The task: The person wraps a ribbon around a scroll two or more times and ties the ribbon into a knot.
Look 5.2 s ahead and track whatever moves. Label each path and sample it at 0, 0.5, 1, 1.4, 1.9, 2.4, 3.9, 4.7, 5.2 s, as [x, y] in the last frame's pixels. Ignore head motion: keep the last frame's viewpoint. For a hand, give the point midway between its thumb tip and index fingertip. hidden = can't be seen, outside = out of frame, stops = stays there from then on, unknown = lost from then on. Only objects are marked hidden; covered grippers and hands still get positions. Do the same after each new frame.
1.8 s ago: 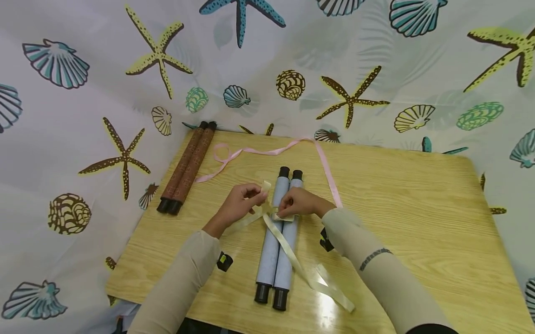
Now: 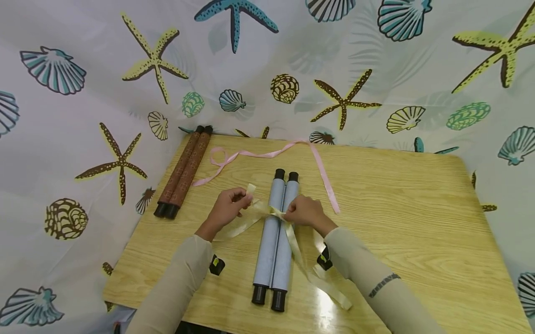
light blue scroll: [277, 238] [277, 238] [277, 238] [277, 238] [277, 238] [277, 238] [277, 237] [333, 217] [437, 195]
pale yellow ribbon: [275, 213] [283, 210] [282, 213] [282, 214] [283, 216] [284, 216] [284, 216] [333, 189] [433, 166]
left hand: [254, 198] [238, 199] [230, 199] [230, 192] [229, 190] [231, 192] [270, 246] [321, 228] [413, 209]
right hand: [290, 215] [313, 210] [329, 216] [340, 224] [344, 234] [346, 229] [287, 254] [341, 232] [435, 212]

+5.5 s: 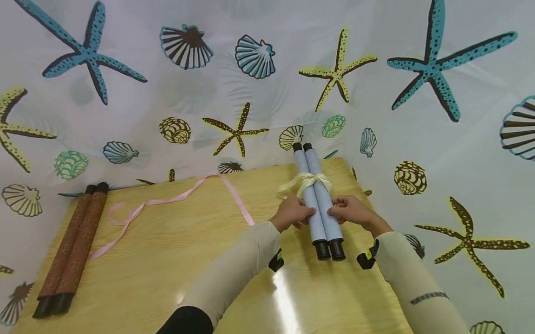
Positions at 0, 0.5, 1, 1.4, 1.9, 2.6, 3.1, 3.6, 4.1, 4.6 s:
light blue scroll: [317, 199] [317, 206] [316, 207] [317, 207] [316, 208] [307, 205] stops
pale yellow ribbon: [314, 179] [313, 187] [313, 189] stops
pink ribbon: [178, 198] [178, 198] [178, 198] [178, 198] [178, 198] [178, 198] [178, 198] [178, 198] [174, 197] [175, 210]
left hand: [313, 211] [312, 217] [312, 219] [313, 220] [307, 220] [232, 225] [177, 225] [151, 210] [148, 211] [148, 221]
right hand: [327, 208] [324, 212] [324, 216] [325, 218] [327, 216] [286, 208] [233, 218] [207, 201] [194, 189] [204, 198]

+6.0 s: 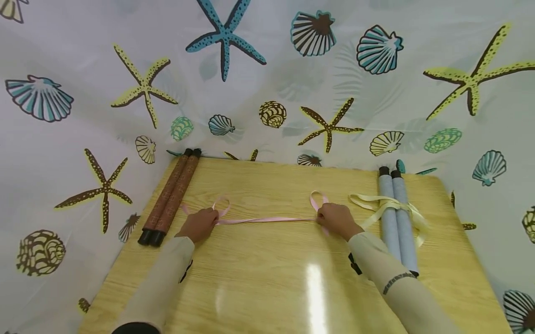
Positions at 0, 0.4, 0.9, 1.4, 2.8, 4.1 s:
reddish-brown scroll: [171, 195] [171, 195] [171, 195] [171, 195] [175, 190] [250, 226]
pink ribbon: [267, 219] [273, 236] [276, 243] [269, 238] [271, 240] [274, 239]
left hand: [221, 219] [216, 226] [208, 229] [194, 222] [178, 208] [250, 236]
right hand: [317, 219] [335, 242] [361, 253] [359, 252] [354, 241] [359, 246]

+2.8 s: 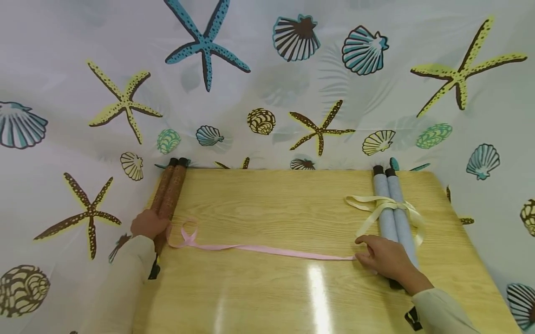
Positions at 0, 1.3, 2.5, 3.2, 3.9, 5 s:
reddish-brown scroll: [166, 204] [245, 238] [274, 254] stops
pink ribbon: [267, 250] [270, 248] [290, 251] [290, 251] [289, 252] [291, 255]
left hand: [169, 223] [246, 247] [275, 258] [205, 244] [206, 224] [224, 186]
right hand: [352, 245] [357, 250] [372, 257] [374, 258] [367, 244] [364, 188]

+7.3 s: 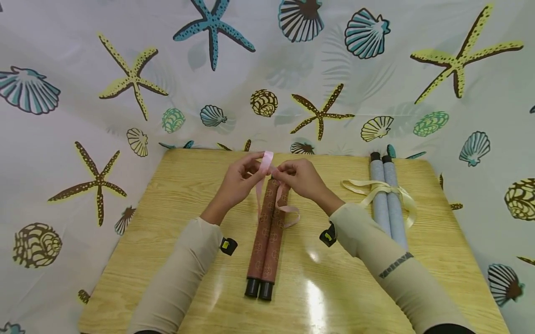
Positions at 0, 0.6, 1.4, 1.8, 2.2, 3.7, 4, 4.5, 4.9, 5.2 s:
pink ribbon: [270, 173] [276, 163] [274, 173] [276, 171] [277, 171] [271, 217] [271, 219] [267, 218] stops
left hand: [269, 162] [271, 168] [275, 174] [276, 168] [262, 162] [176, 174] [176, 170] [170, 177] unknown
right hand: [275, 174] [278, 164] [277, 175] [277, 173] [289, 175] [382, 229] [388, 241] [378, 245] unknown

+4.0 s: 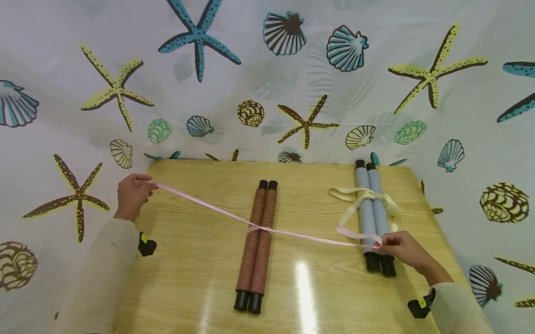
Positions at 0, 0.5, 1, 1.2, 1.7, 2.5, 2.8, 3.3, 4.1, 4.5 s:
pink ribbon: [260, 227] [255, 226] [255, 227] [255, 228] [254, 226] [244, 223] stops

